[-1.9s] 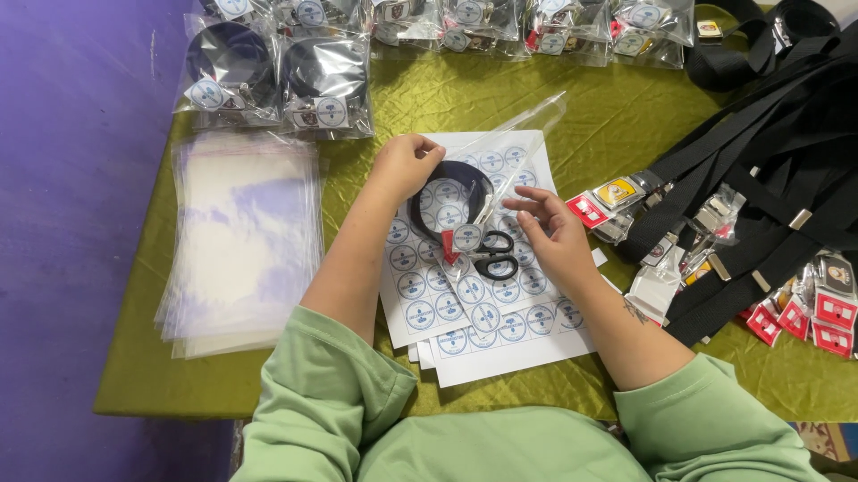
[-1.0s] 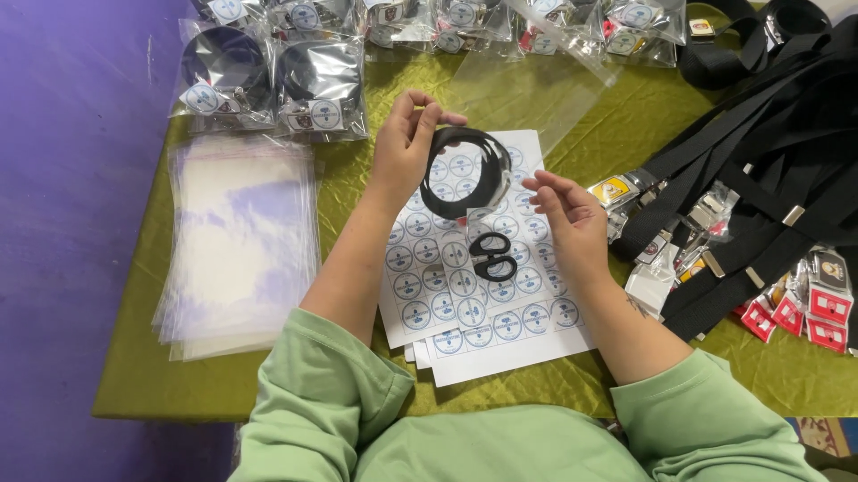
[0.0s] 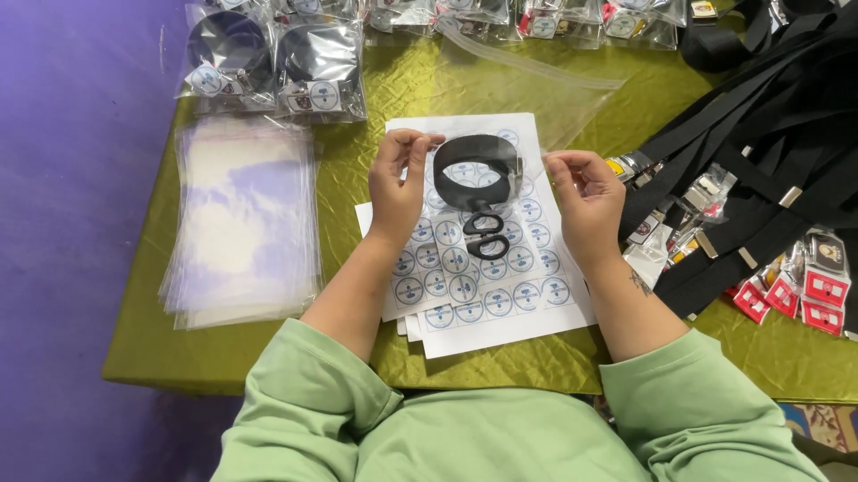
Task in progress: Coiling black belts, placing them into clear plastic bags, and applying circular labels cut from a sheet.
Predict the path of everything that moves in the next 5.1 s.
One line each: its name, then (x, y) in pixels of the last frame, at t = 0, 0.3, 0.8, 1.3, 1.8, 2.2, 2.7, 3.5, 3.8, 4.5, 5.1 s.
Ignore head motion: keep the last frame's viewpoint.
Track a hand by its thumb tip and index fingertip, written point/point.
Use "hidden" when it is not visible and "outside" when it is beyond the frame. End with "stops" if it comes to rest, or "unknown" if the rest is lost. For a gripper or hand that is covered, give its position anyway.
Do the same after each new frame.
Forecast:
coiled black belt in clear plastic bag: (483, 169) (482, 170) (483, 174) (486, 176) (483, 177) (483, 180) (481, 183) (482, 192) (499, 181) (486, 152) (480, 166)
left hand: (421, 142)/(428, 143) (437, 144)/(436, 142) (443, 149)/(439, 146) (443, 148)/(442, 146) (434, 142)/(434, 145) (430, 139)/(434, 152) (423, 145)/(417, 170) (426, 149)/(435, 149) (394, 142)/(456, 156) (441, 149)/(442, 126) (438, 148)/(439, 138)
right hand: (548, 163)/(548, 162) (550, 162)/(548, 162) (554, 159)/(554, 155) (554, 161)/(558, 150) (561, 157)/(560, 156) (569, 156)/(561, 159) (562, 165)/(575, 138) (497, 216)/(526, 181) (521, 195)/(545, 167) (541, 170)/(530, 173) (536, 168)/(522, 174)

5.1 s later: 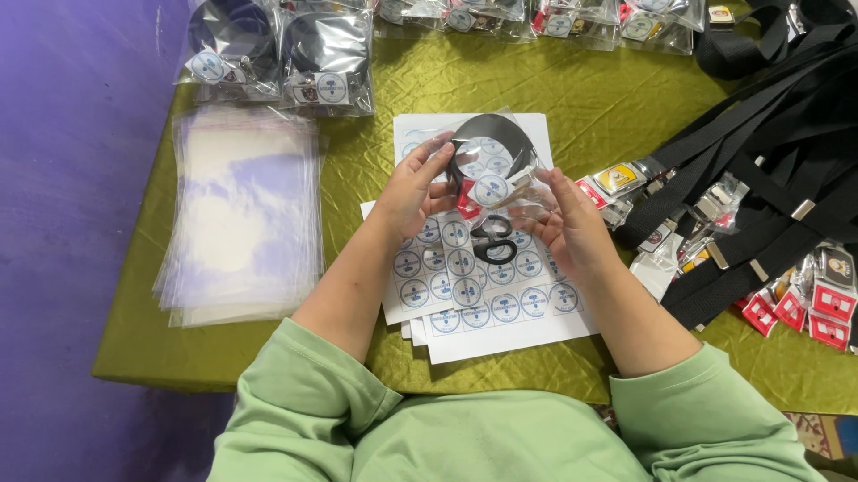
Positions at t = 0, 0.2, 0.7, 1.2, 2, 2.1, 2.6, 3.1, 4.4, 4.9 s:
coiled black belt in clear plastic bag: (493, 166) (498, 170) (533, 140) (470, 55) (414, 69) stops
cut strip of round labels: (460, 262) (460, 262) (460, 262) (460, 262) (460, 262) (460, 262) (460, 262) (460, 262) (460, 262) (479, 236)
left hand: (451, 146)/(452, 136) (460, 152)/(456, 138) (457, 163)/(444, 129) (462, 194)/(447, 156) (460, 200)/(447, 161) (459, 200)/(446, 162) (459, 199)/(445, 162) (461, 197)/(445, 167) (455, 263)/(456, 178) (456, 209)/(451, 167)
right hand: (552, 171)/(535, 176) (544, 175)/(531, 179) (570, 166)/(563, 173) (494, 64)/(501, 71) (425, 74)/(448, 83) (423, 74)/(447, 84) (427, 76)/(451, 83) (402, 123)/(406, 68) (647, 242)/(649, 213) (674, 221)/(641, 212)

